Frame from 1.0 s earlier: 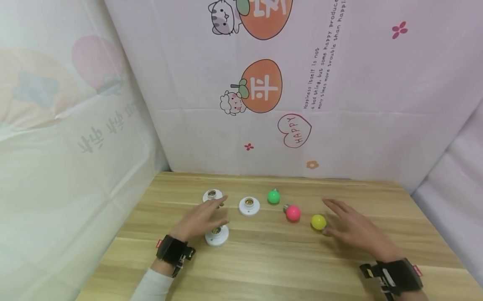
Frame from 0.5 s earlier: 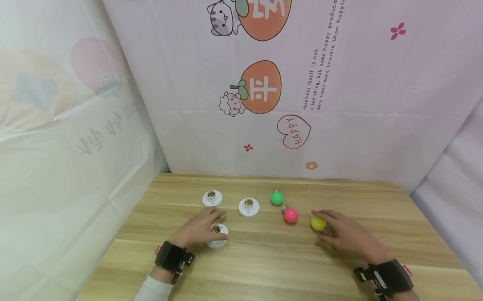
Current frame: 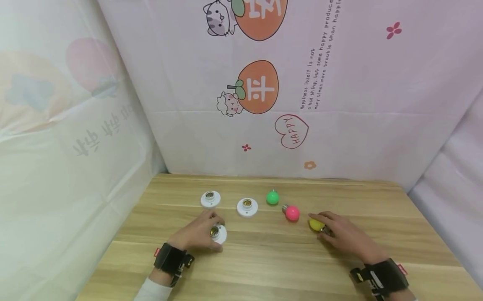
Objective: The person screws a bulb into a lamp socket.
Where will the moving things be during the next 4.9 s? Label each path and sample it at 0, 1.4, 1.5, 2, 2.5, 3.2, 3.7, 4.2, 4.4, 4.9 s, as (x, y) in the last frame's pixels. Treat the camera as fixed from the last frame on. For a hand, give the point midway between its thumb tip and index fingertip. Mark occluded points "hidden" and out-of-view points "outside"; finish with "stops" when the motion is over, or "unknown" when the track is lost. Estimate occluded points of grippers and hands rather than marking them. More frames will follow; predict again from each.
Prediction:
white lamp socket: (217, 234) (220, 228) (220, 227) (221, 226) (222, 225) (224, 223) (229, 221) (234, 220) (237, 220) (241, 220)
yellow light bulb: (317, 224) (316, 222) (316, 222) (314, 220) (313, 218) (308, 216) (304, 216) (303, 215) (301, 214) (296, 213)
left hand: (228, 237) (230, 229) (229, 228) (230, 228) (232, 228) (234, 227) (241, 224) (246, 222) (248, 223) (252, 223)
right hand: (318, 225) (319, 224) (318, 224) (312, 222) (312, 220) (308, 217) (302, 216) (304, 215) (302, 215) (296, 214)

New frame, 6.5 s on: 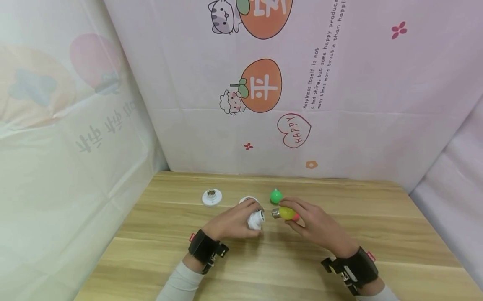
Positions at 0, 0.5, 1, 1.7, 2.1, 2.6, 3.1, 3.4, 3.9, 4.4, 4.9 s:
white lamp socket: (256, 220) (259, 220) (264, 220) stops
left hand: (266, 224) (269, 225) (277, 222) (278, 220) (278, 221) stops

